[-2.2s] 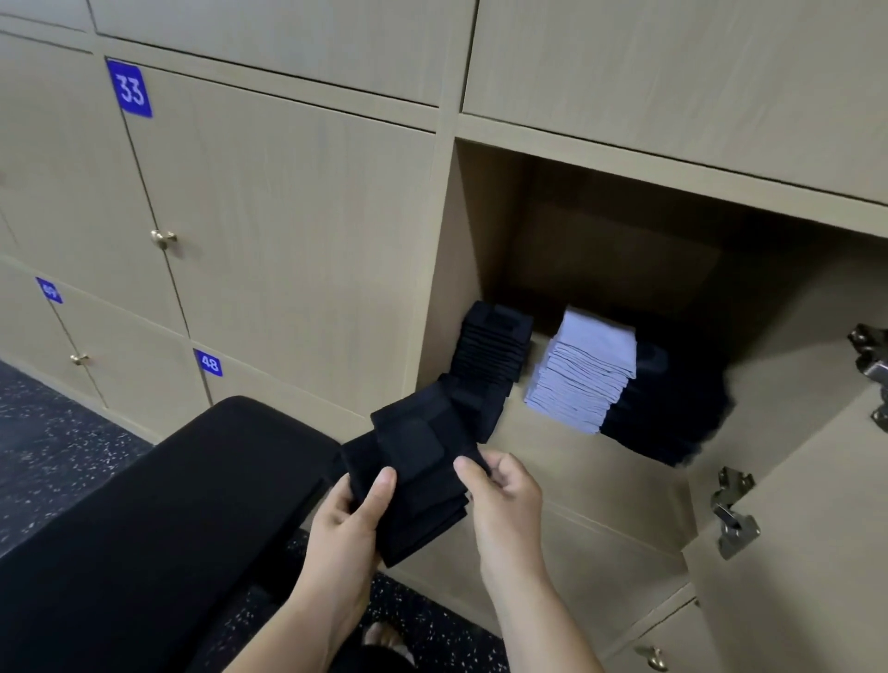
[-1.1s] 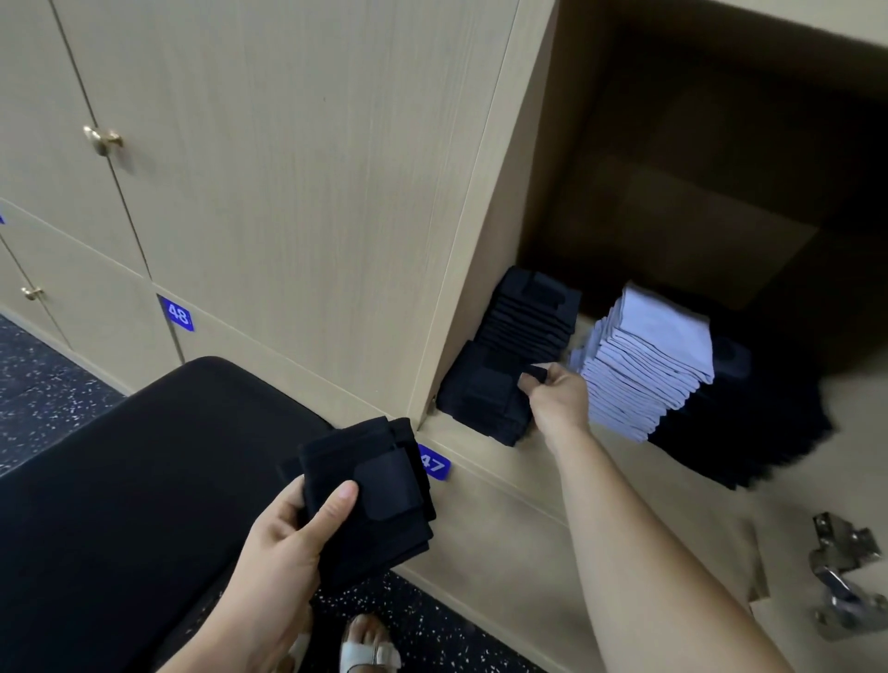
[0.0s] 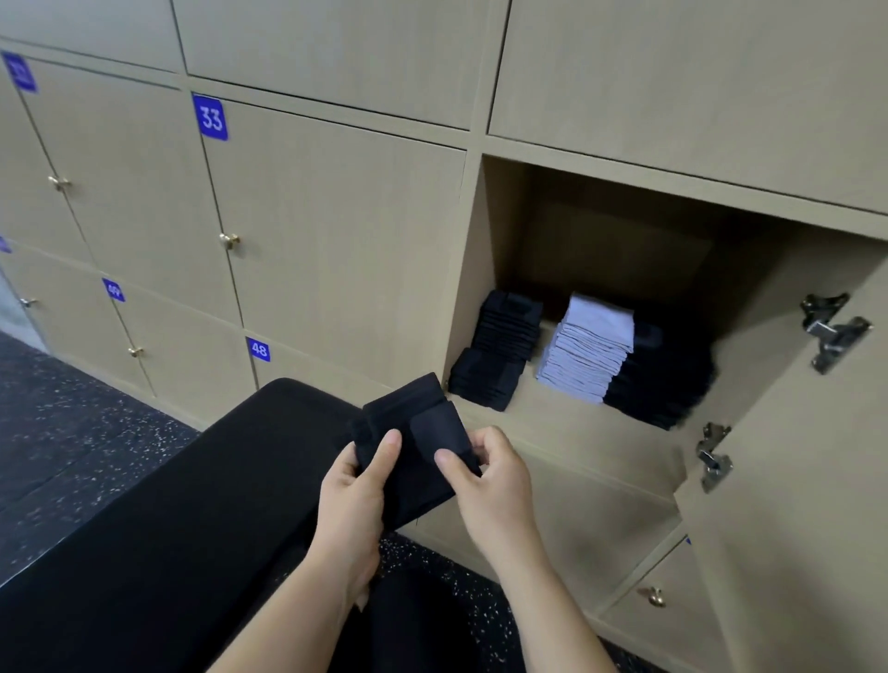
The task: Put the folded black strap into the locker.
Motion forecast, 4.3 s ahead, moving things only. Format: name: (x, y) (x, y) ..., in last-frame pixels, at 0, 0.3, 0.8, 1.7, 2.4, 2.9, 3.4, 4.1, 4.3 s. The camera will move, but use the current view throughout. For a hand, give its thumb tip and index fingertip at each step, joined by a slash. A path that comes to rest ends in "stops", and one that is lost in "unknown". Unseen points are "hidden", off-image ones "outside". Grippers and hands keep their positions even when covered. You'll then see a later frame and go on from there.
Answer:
bunch of folded black straps: (407, 465) (420, 472) (422, 436) (425, 425) (417, 429) (371, 452) (375, 430) (400, 403) (411, 397)
folded black strap: (420, 437) (465, 413) (520, 367) (490, 362) (479, 364) (479, 364) (479, 364) hidden hidden
folded black strap: hidden hidden (418, 438) (422, 427) (414, 436) (373, 468) (407, 487) (494, 395) (519, 359)
left hand: (400, 437)/(408, 433) (409, 435)/(416, 424) (407, 420)/(413, 413) (413, 412)/(417, 404) (401, 417)/(409, 408) (362, 445)/(373, 429) (361, 429)/(396, 444) (417, 420)/(416, 400) (414, 412)/(416, 390)
right hand: (438, 451)/(451, 449) (486, 430)/(489, 424) (537, 366)/(536, 370) (503, 356)/(513, 367) (481, 371)/(485, 359) (395, 458)/(413, 441) (426, 462)/(444, 477) (515, 402)/(526, 423) (539, 366)/(564, 383)

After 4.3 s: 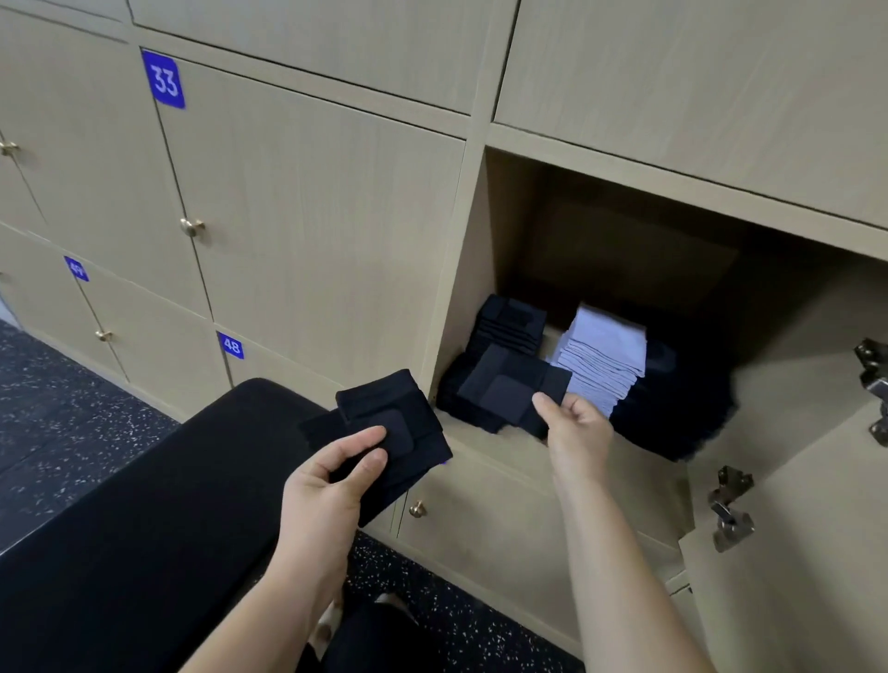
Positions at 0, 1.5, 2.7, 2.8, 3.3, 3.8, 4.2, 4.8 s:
folded black strap: (512, 389) (460, 370) hidden hidden hidden hidden hidden hidden
folded black strap: (393, 423) (406, 434) (498, 355) (496, 355) (488, 366) stops
folded black strap: hidden hidden (394, 436) (393, 432) (394, 432) (395, 431) (427, 456) (508, 441)
left hand: (384, 455)/(388, 429) (391, 457)/(365, 432) (403, 437)/(353, 389) (400, 436)/(360, 389) (403, 439)/(381, 401) (402, 438)/(392, 409) (395, 451)/(397, 444) (434, 462)/(436, 434)
right hand: (534, 397)/(562, 423) (453, 381)/(450, 361) (514, 364)/(524, 369) (510, 362)/(522, 367) (500, 366)/(511, 373) (479, 396)/(478, 408) (467, 460)/(482, 467) (544, 454)/(539, 462)

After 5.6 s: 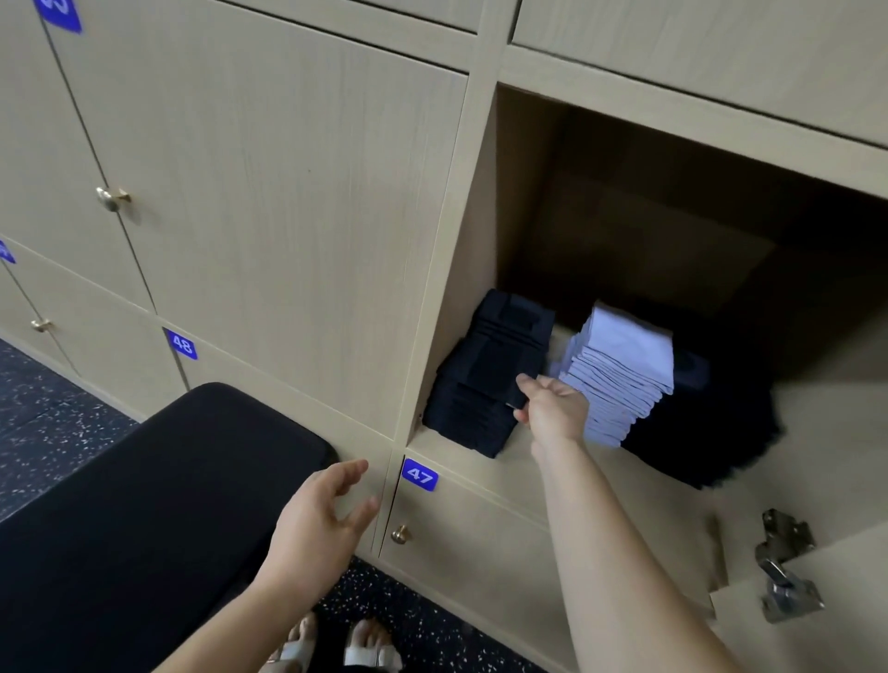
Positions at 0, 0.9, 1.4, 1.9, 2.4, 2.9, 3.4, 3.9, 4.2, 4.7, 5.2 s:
folded black strap: (493, 370) (483, 388) stops
left hand: (374, 496)/(363, 456) (348, 528)/(338, 480) outside unknown
right hand: (519, 379)/(520, 385) (509, 409)/(511, 407) (106, 666)/(186, 544) outside outside outside outside outside outside outside outside

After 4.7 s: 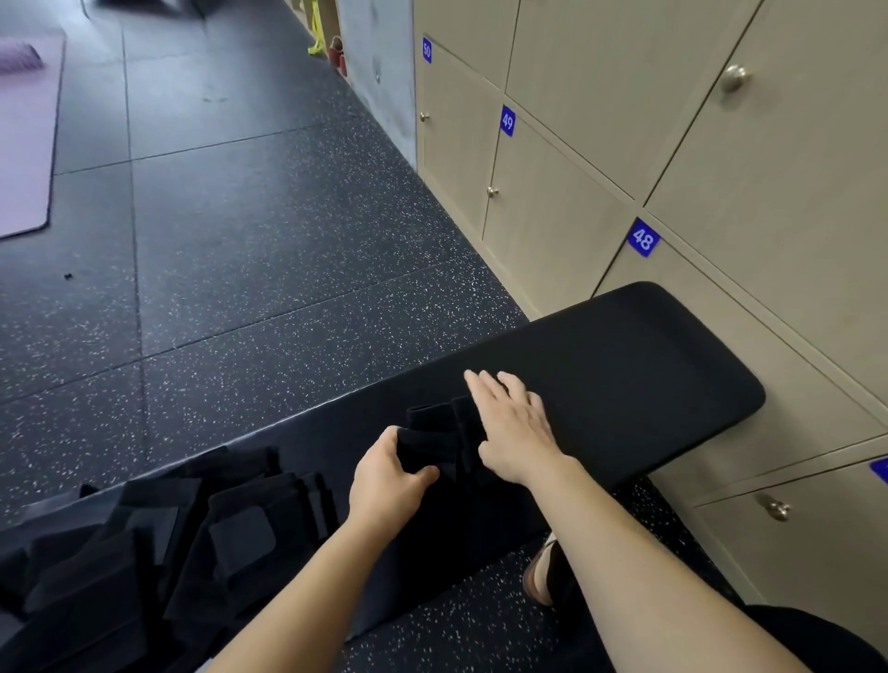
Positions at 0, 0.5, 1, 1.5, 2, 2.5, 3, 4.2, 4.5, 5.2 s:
folded black strap: (475, 430) (510, 464) (688, 442) outside outside outside outside outside hidden hidden
folded black strap: (429, 455) (436, 448) (565, 452) outside outside outside outside outside outside outside
folded black strap: (431, 418) (446, 410) (567, 391) outside outside outside outside outside outside outside
left hand: (433, 471)/(422, 447) (444, 457)/(432, 435) (575, 454)/(569, 429) outside outside outside outside outside outside outside
right hand: (495, 435)/(472, 362) (511, 424)/(514, 412) (742, 440)/(744, 446) outside outside outside outside outside outside outside

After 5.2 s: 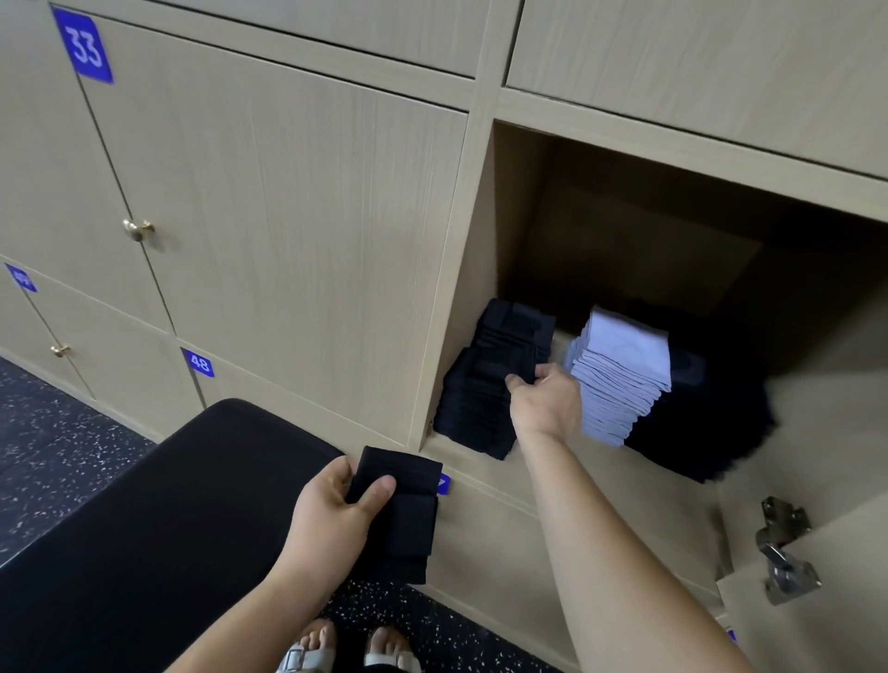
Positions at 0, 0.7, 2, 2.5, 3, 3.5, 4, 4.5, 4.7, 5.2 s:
folded black strap: (499, 369) (503, 396) hidden hidden hidden hidden hidden hidden hidden hidden
folded black strap: (397, 513) (416, 493) (515, 343) (500, 356) (497, 364) stops
left hand: (391, 479)/(389, 483) (400, 471)/(404, 470) (471, 449)/(459, 396) (462, 451)/(452, 396) (467, 458)/(456, 404) (498, 474)/(480, 420) (500, 473)/(481, 430) (523, 467)/(488, 424) (513, 464)/(490, 418) (505, 460)/(487, 416)
right hand: (512, 371)/(534, 368) (447, 531)/(448, 536) (544, 341)/(549, 352) (518, 346)/(534, 347) (511, 358)/(538, 346) (518, 385)/(526, 351) (507, 391)/(498, 365) (508, 388)/(500, 359) (510, 381)/(502, 353) (510, 379)/(506, 347)

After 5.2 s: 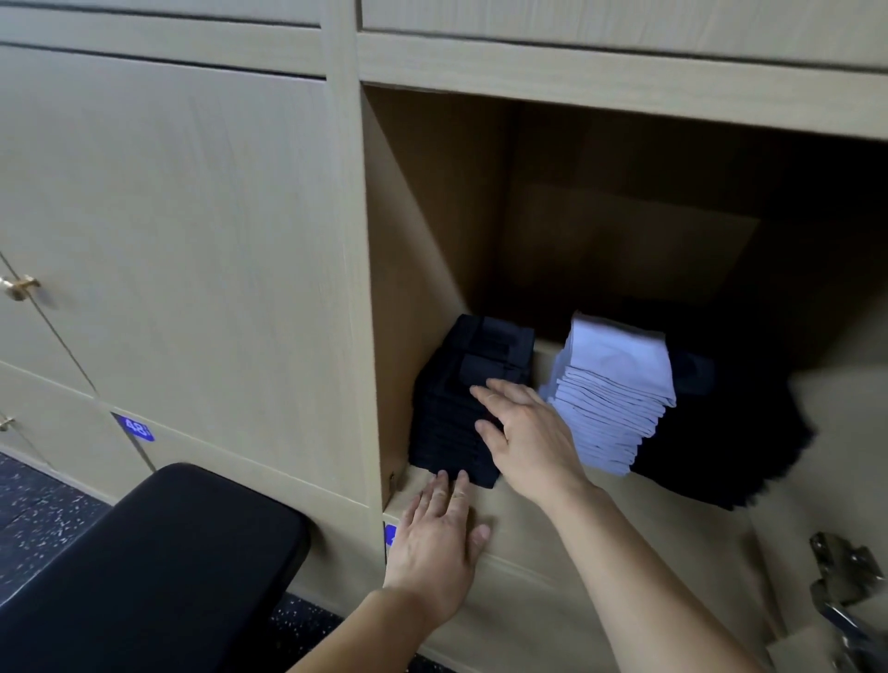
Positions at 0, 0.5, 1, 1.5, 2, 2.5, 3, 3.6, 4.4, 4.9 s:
left hand: (484, 513)/(460, 458) (338, 527)/(310, 444) unknown
right hand: (478, 413)/(472, 374) (391, 463)/(407, 386) unknown

